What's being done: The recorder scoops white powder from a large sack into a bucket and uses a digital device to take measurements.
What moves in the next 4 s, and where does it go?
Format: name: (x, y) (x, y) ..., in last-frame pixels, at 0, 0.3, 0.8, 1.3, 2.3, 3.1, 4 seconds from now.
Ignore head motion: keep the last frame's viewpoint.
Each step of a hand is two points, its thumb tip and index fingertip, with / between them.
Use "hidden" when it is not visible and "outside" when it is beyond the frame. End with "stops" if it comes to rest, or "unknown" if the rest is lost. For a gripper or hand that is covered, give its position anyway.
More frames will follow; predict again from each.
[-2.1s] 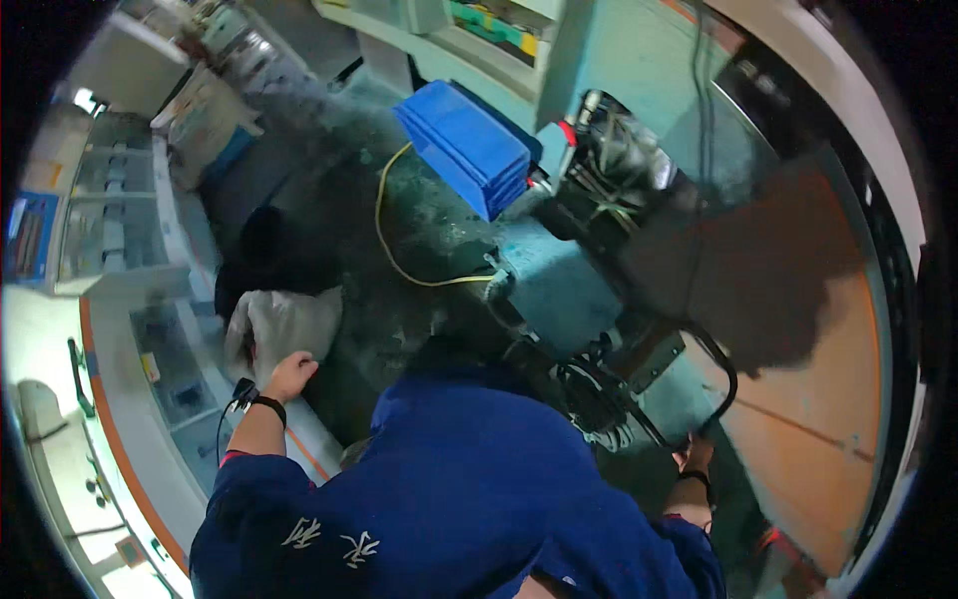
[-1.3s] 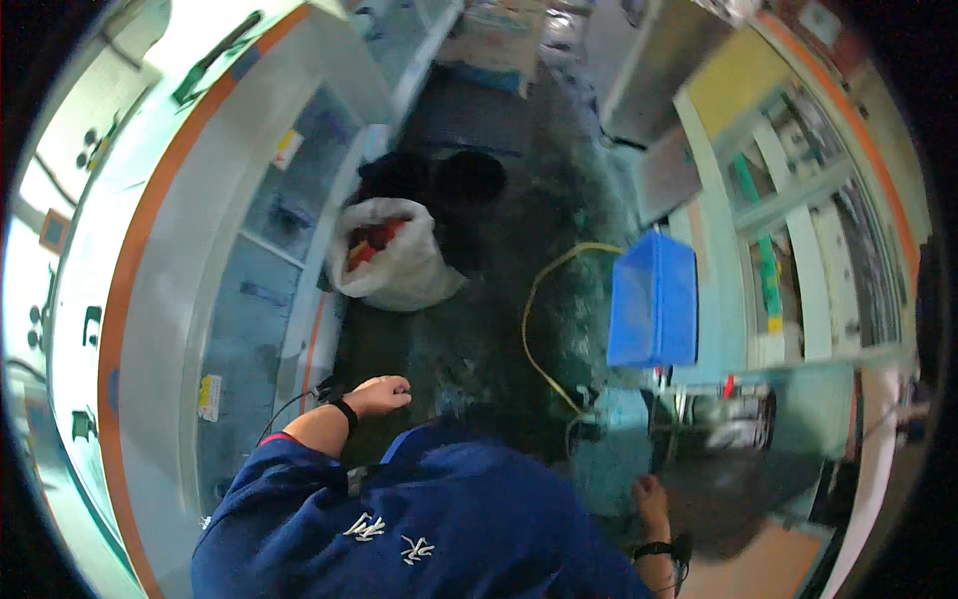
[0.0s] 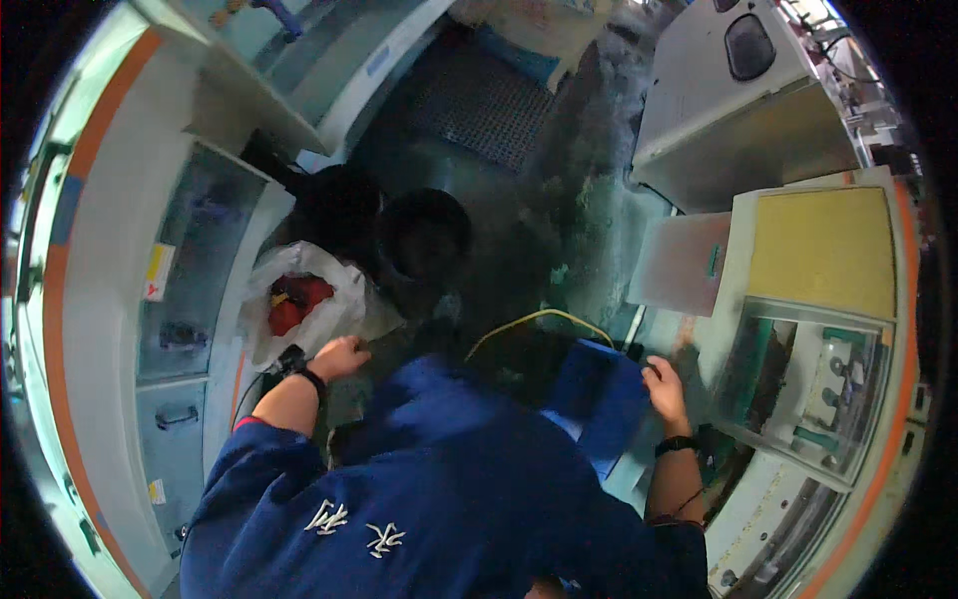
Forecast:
open white woven sack of powder: (536, 33) (536, 33) (536, 33) (536, 33) (551, 16) (542, 22) (553, 14)
left hand: (371, 357)/(364, 349) (430, 277)/(425, 272) (482, 241)/(471, 247) (504, 128)/(493, 132) (569, 11)/(555, 12) outside outside
right hand: (646, 373)/(649, 362) (658, 420)/(660, 412) (696, 158)/(694, 153) (640, 54)/(636, 48) (605, 17)/(597, 13) (618, 10)/(613, 11) unknown

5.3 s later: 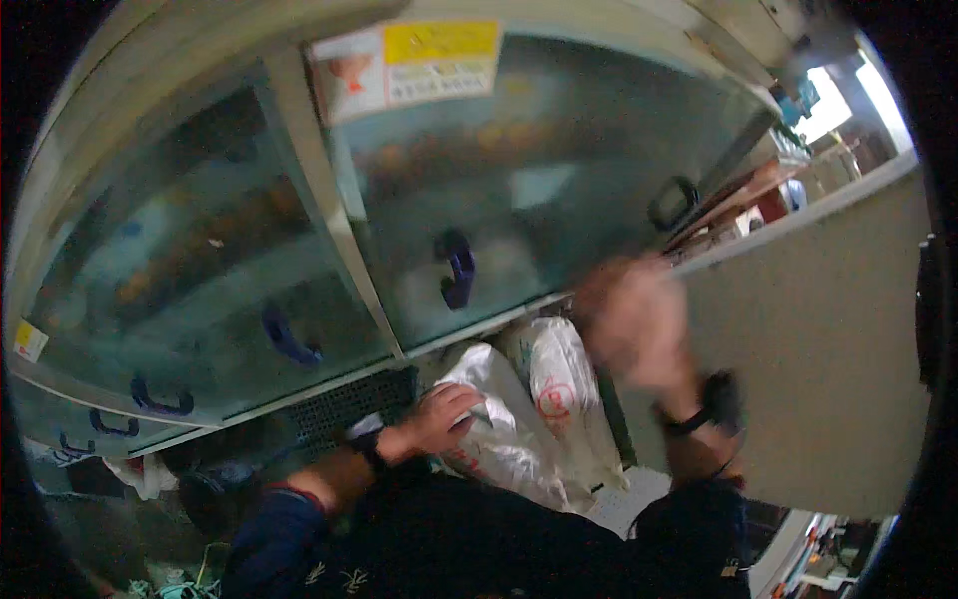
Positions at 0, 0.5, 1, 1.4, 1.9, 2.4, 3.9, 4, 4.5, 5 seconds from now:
open white woven sack of powder: (494, 427) (500, 454) (522, 467) (496, 450) (488, 423) (488, 417) (509, 446) (507, 445) (510, 445) (501, 445)
left hand: (472, 422)/(481, 403) (461, 488)/(452, 478) (440, 474)/(426, 466) (472, 452)/(474, 420) (463, 412)/(448, 376) (434, 390)/(437, 385) (462, 342)/(476, 325) (469, 340)/(478, 319) (475, 464)/(486, 454) (437, 475)/(432, 466)
right hand: (618, 307)/(615, 293) (514, 532)/(507, 517) (590, 479)/(607, 458) (524, 440)/(518, 420) (510, 383)/(505, 363) (510, 383)/(503, 370) (559, 493)/(548, 484) (553, 494)/(544, 491) (531, 490)/(540, 482) (547, 480)/(544, 469)

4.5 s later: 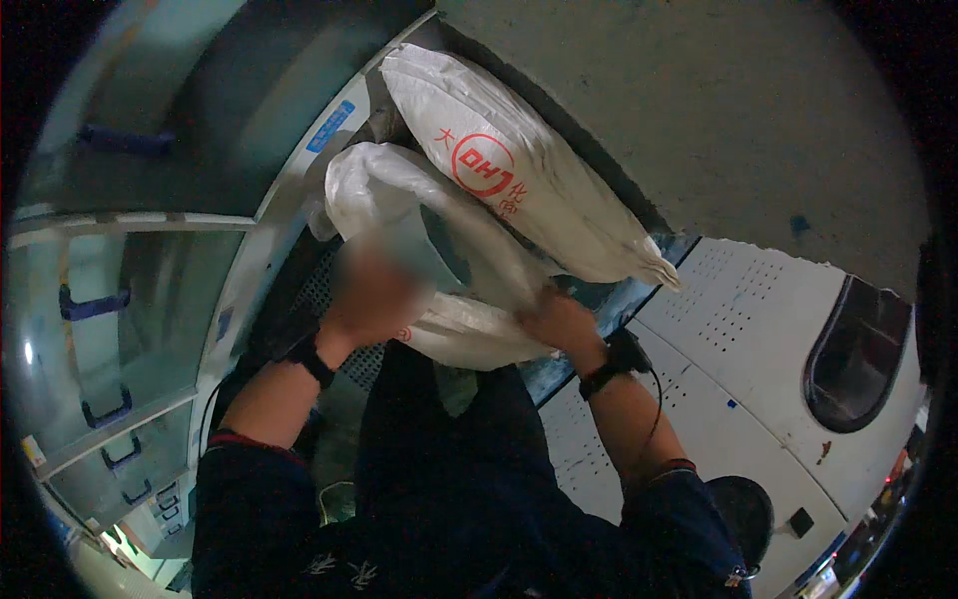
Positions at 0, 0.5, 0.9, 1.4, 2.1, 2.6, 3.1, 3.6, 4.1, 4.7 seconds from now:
open white woven sack of powder: (442, 258) (454, 259) (454, 266) (464, 266) (436, 267) (460, 256) (455, 243) (441, 246) (456, 249) (446, 262)
left hand: (406, 304)/(416, 284) (403, 333)/(401, 322) (409, 312)/(414, 311) (435, 311)/(434, 312) (380, 308)/(373, 303) (393, 283)/(374, 274) (360, 241)/(368, 231) (330, 259)/(331, 241) (442, 305)/(426, 301) (413, 343)/(414, 337)
right hand: (530, 311)/(546, 293) (554, 289)/(546, 274) (554, 287)/(535, 282) (514, 368)/(503, 358) (471, 268)/(461, 244) (386, 160)/(374, 147) (383, 103)/(378, 103) (471, 304)/(466, 281) (508, 339)/(507, 307) (484, 265)/(470, 240)

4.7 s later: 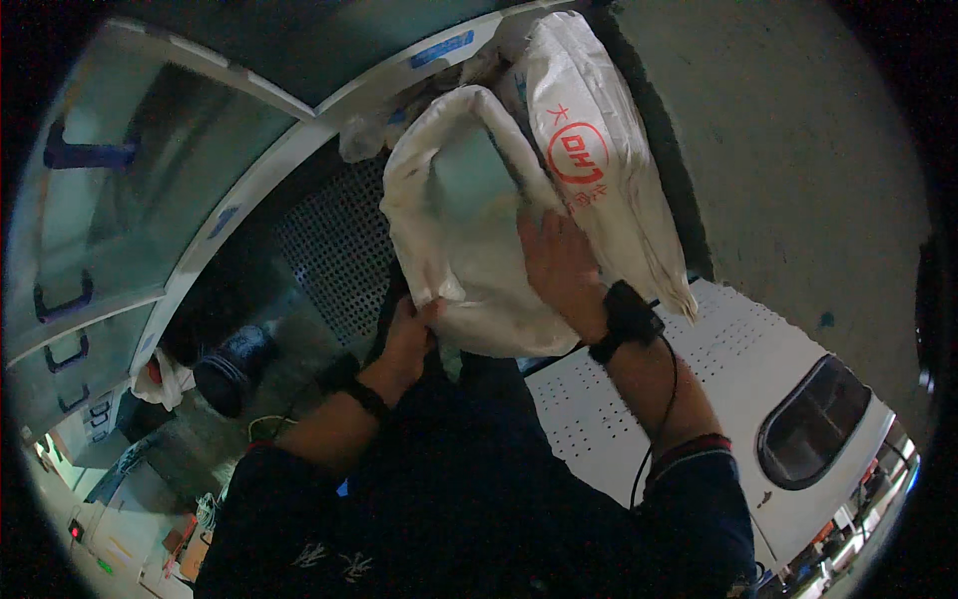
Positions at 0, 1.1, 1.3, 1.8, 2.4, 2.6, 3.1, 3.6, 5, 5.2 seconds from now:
open white woven sack of powder: (476, 225) (492, 219) (486, 218) (498, 222) (497, 224) (494, 219) (485, 211) stops
light blue plastic scoop: (470, 177) (470, 177) (470, 177) (517, 238) (499, 259) (502, 273) (497, 272) (454, 293) (178, 333) (180, 320)
left hand: (435, 299)/(429, 291) (444, 310)/(442, 301) (441, 313)/(441, 308) (443, 326)/(443, 318) (418, 249)/(464, 250) (422, 252)/(470, 254) (314, 320)/(327, 313) (274, 438)/(274, 422) (342, 521)/(348, 512) (349, 517)/(357, 509)
right hand: (537, 245)/(533, 216) (577, 250)/(576, 238) (573, 247)/(573, 233) (544, 325)/(561, 308) (505, 340)/(526, 332) (506, 348)/(518, 340) (527, 348)/(515, 325) (528, 368)/(520, 340) (191, 346)/(194, 340) (193, 330)/(190, 317)

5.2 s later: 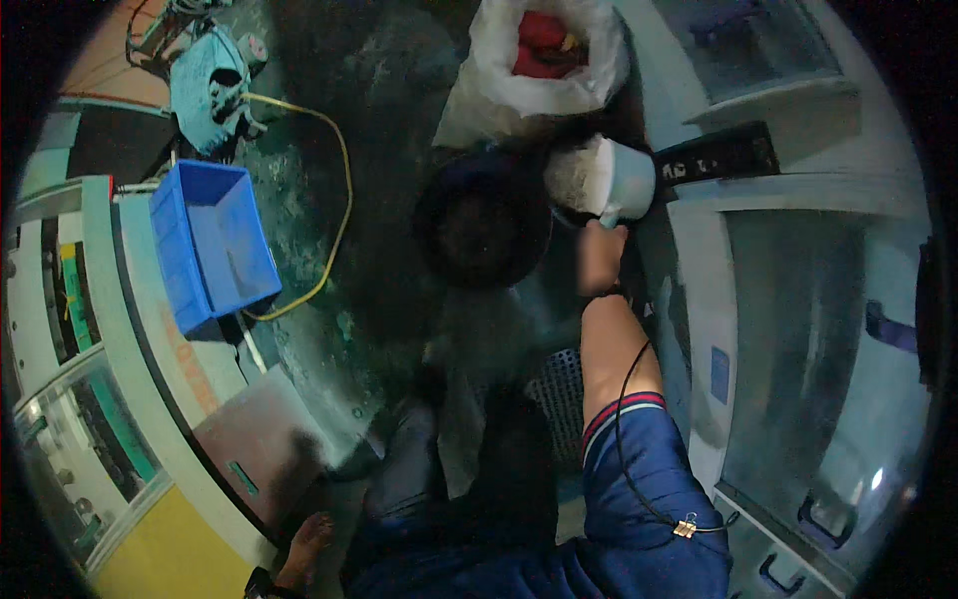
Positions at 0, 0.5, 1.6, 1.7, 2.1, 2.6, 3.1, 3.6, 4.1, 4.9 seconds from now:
light blue plastic scoop: (605, 180) (603, 162) outside outside outside (598, 592) (623, 555) (604, 562) (619, 556) (615, 546)
left hand: (325, 530)/(324, 515) (331, 549)/(333, 539) (317, 561)/(320, 543) (350, 573)/(350, 554) outside outside outside outside/(611, 597) (578, 589)/(586, 577) (626, 567)/(628, 556)
right hand: (592, 223)/(610, 226) (597, 226)/(617, 220) outside outside outside outside (590, 566)/(598, 569) (568, 579)/(578, 577) (589, 574)/(594, 573) (588, 569)/(596, 568)

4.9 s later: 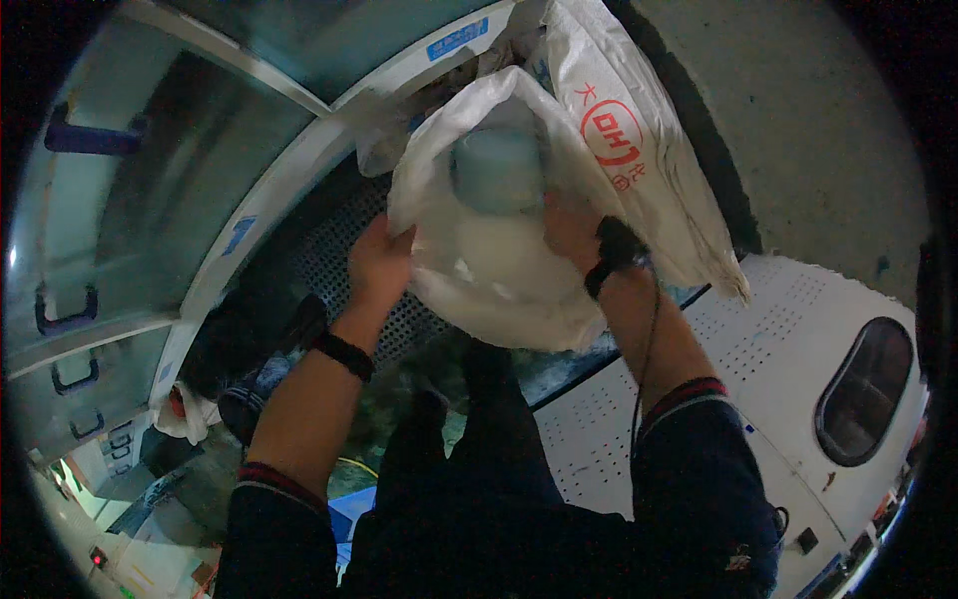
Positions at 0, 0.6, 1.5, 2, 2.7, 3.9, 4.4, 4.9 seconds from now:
open white woven sack of powder: (506, 213) (529, 219) (534, 217) (524, 220) stops
light blue plastic scoop: (498, 171) (530, 200) (502, 239) (500, 242) (547, 213) (235, 337) (199, 426) (227, 417)
left hand: (416, 225)/(409, 220) (420, 233)/(413, 225) (434, 231)/(428, 222) (369, 285)/(362, 268) (312, 458)/(303, 446) (332, 513)/(329, 505) (363, 535)/(364, 531) (405, 534)/(405, 530)
right hand: (556, 212)/(559, 190) (560, 252)/(556, 225) (533, 312)/(534, 292) (539, 310)/(535, 298) (583, 307)/(573, 300) (316, 419)/(310, 397) (225, 440)/(230, 436) (248, 422)/(251, 419)

